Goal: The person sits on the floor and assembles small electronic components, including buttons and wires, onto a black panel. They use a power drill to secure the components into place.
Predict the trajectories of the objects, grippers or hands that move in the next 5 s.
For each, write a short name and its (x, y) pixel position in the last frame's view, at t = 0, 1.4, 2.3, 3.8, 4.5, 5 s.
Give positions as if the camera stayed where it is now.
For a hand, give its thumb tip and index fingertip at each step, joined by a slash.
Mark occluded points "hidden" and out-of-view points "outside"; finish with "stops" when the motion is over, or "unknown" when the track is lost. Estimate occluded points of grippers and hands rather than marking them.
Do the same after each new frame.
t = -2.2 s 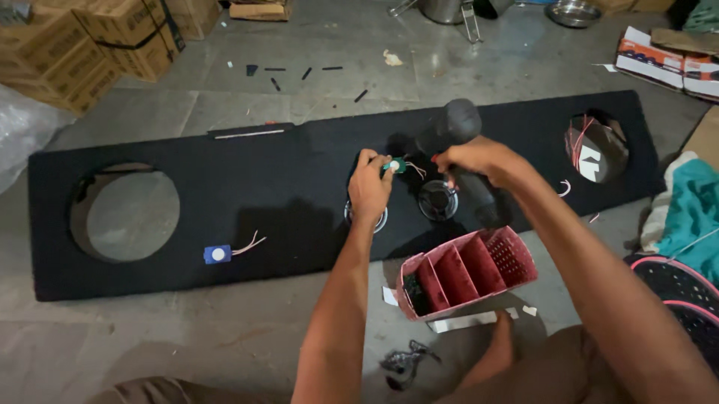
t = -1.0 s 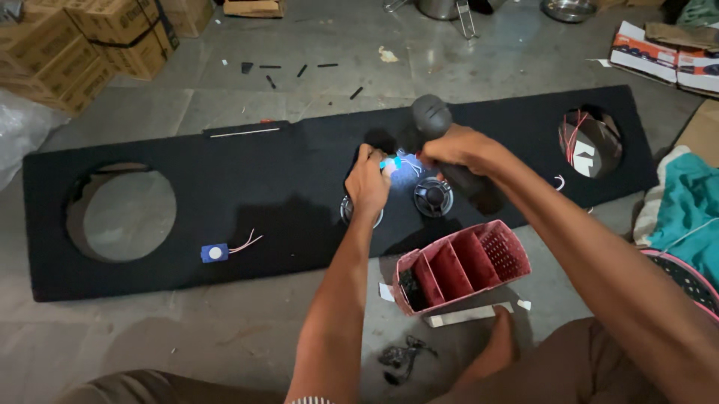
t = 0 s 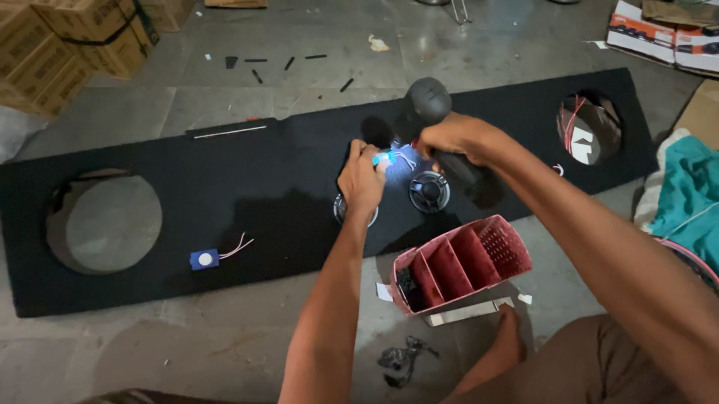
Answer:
black cordless power drill: (427, 108) (419, 129) (425, 120) (518, 67) (508, 78) (491, 80)
left hand: (384, 161)/(379, 152) (381, 161)/(375, 149) (381, 164)/(376, 152) (413, 280)/(405, 268) (418, 274)/(411, 267) (381, 182)/(377, 184)
right hand: (427, 155)/(421, 150) (429, 160)/(442, 140) (434, 160)/(438, 134) (509, 121)/(505, 110) (500, 128)/(499, 112) (479, 131)/(468, 112)

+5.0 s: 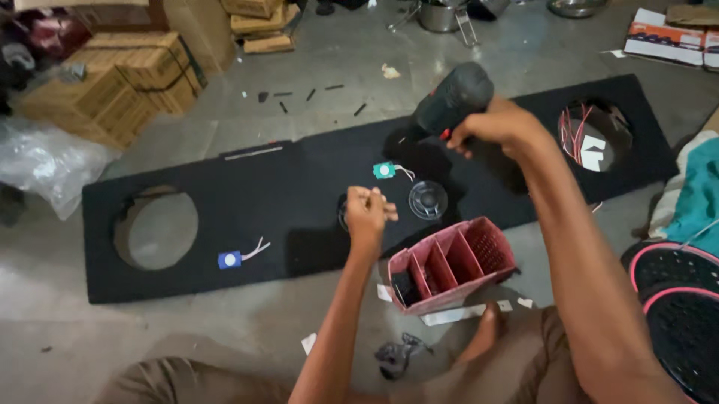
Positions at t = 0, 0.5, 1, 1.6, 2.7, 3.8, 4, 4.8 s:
black cordless power drill: (457, 99) (428, 115) (423, 134) (427, 145) (413, 137) (402, 139) (401, 140) (408, 142)
left hand: (378, 194)/(374, 195) (364, 160)/(368, 156) (387, 186)/(385, 174) (386, 178)/(369, 186) (399, 108)/(409, 123) (388, 115)/(398, 129) (387, 115)/(396, 128) (356, 168)/(364, 170)
right hand: (451, 142)/(442, 127) (423, 153)/(405, 118) (428, 170)/(424, 159) (432, 180)/(429, 161) (409, 173)/(417, 165) (406, 178)/(409, 168) (405, 178)/(405, 167) (422, 175)/(422, 155)

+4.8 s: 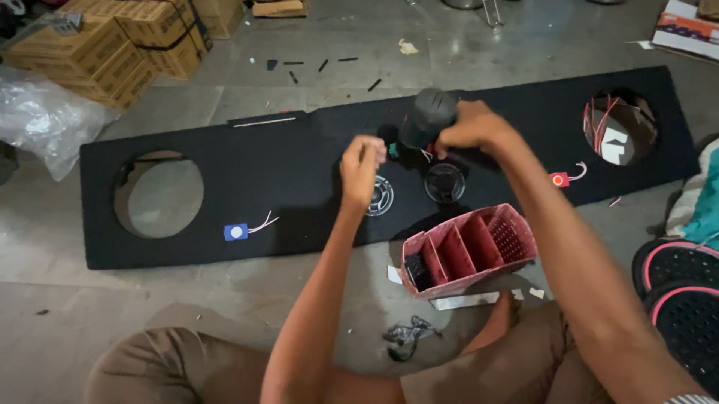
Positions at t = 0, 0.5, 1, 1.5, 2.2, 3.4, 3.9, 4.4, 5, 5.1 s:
black cordless power drill: (429, 118) (438, 121) (436, 121) (427, 130) (420, 135) (304, 203) (291, 218) (313, 208) (308, 228) (308, 230)
left hand: (374, 144)/(382, 146) (417, 265)/(413, 253) (420, 248)/(418, 243) (424, 252)/(426, 238) (431, 265)/(429, 249) (268, 215)/(264, 223) (255, 214)/(259, 213) (261, 213)/(267, 216) (267, 220)/(274, 222) (268, 218)/(277, 219)
right hand: (442, 154)/(442, 133) (451, 158)/(465, 135) (448, 158)/(461, 137) (437, 165)/(449, 143) (431, 169)/(438, 145) (318, 240)/(310, 216) (298, 250)/(295, 235) (309, 240)/(310, 221) (312, 259)/(310, 240) (311, 259)/(310, 242)

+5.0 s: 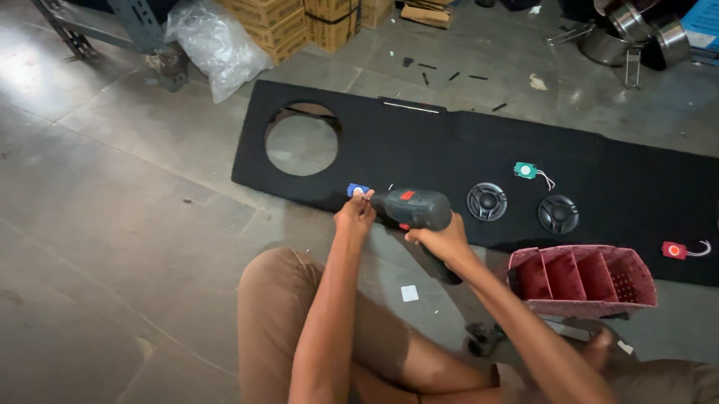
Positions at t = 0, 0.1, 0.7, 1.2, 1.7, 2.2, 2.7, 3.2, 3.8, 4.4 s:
black cordless power drill: (417, 209) (417, 210) (415, 211) (416, 207) (401, 164) (373, 148) (374, 154) (367, 156) (368, 155) (356, 169)
left hand: (357, 192)/(362, 196) (359, 190)/(366, 195) (372, 205)/(374, 190) (370, 207)/(376, 191) (352, 195)/(339, 191) (354, 195)/(346, 192) stops
right hand: (412, 237)/(414, 220) (411, 237)/(413, 222) (412, 235)/(421, 216) (412, 232)/(421, 215) (401, 197)/(405, 186) (391, 180)/(397, 171) (395, 186)/(397, 175) (392, 187)/(393, 174) (396, 185)/(397, 174) (384, 193)/(389, 176)

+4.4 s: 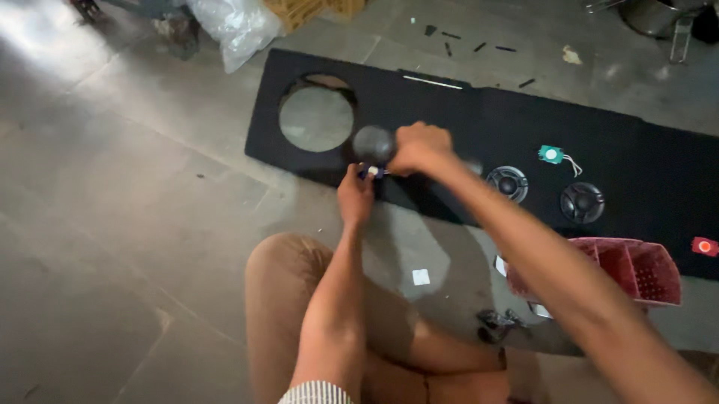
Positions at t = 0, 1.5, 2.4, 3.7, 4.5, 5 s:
black cordless power drill: (374, 145) (462, 172) (426, 136) (432, 136) (412, 127) (414, 141)
blue LED module with wires: (372, 172) (392, 194) stops
left hand: (370, 173)/(361, 167) (395, 206)/(385, 186) stops
right hand: (402, 172)/(409, 154) (456, 205)/(449, 177) (425, 174)/(438, 173) (432, 171)/(435, 170) (422, 163)/(428, 165) (431, 180)/(430, 177)

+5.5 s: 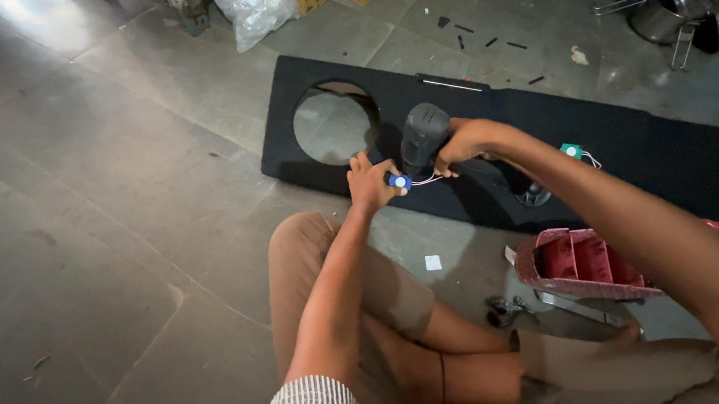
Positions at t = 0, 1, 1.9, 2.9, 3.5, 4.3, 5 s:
black cordless power drill: (425, 134) (446, 124) (412, 127) (434, 144) (424, 148) (428, 149) (429, 153)
right hand: (443, 173)/(436, 169) (451, 161)/(448, 159) (440, 165)/(432, 163) (452, 181)/(442, 166) (446, 183)/(443, 170) (449, 180)/(450, 178) (454, 182)/(457, 180)

